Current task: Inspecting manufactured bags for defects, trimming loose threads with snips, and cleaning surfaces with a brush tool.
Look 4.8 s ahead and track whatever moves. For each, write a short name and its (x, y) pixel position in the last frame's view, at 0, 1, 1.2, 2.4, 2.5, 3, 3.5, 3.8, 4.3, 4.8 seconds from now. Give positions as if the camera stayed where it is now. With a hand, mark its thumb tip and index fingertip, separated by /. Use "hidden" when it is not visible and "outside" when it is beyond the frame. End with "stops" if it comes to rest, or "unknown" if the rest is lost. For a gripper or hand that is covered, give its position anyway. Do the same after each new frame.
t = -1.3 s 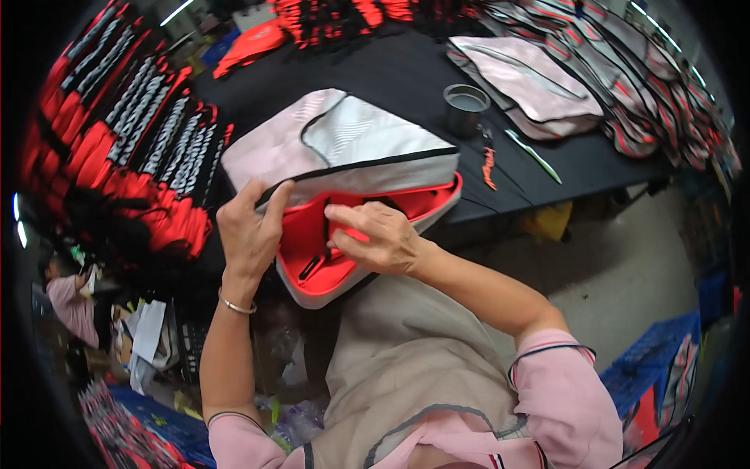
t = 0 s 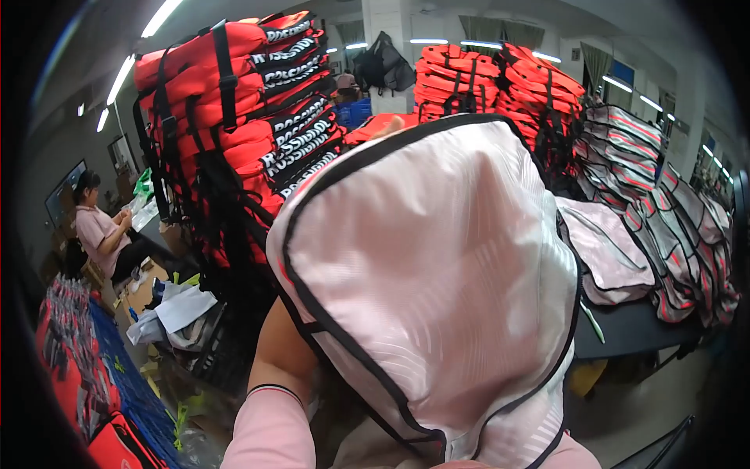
red boot bag with white lining: (428, 281) (491, 297) (483, 294) (360, 423) (358, 417) (350, 382) (338, 399) (328, 386) (352, 429) (351, 419)
left hand: (325, 190)/(332, 182) (394, 349)/(397, 346) (413, 448)/(422, 437) (351, 440)/(363, 434) (338, 447)/(350, 440) (375, 386)/(350, 372) (294, 361)/(296, 370) (278, 339)/(278, 353) (256, 368)/(252, 355) (303, 361)/(301, 340)
right hand: (379, 235)/(379, 223) (344, 238)/(345, 229) (322, 246)/(323, 237) (335, 368)/(336, 365) (335, 381)/(337, 379) (323, 396)/(325, 391) (355, 416)/(358, 421) (349, 404)/(354, 406) (445, 464)/(427, 454) (450, 457)/(431, 446)

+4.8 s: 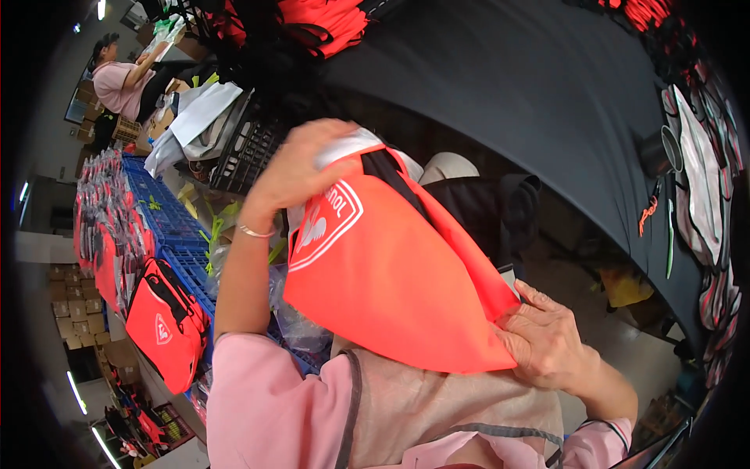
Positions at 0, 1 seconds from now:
red boot bag with white lining: (393, 252) (443, 231)
left hand: (340, 155)/(340, 125) (255, 236)/(299, 242)
right hand: (503, 347)/(488, 324) (606, 242)/(604, 247)

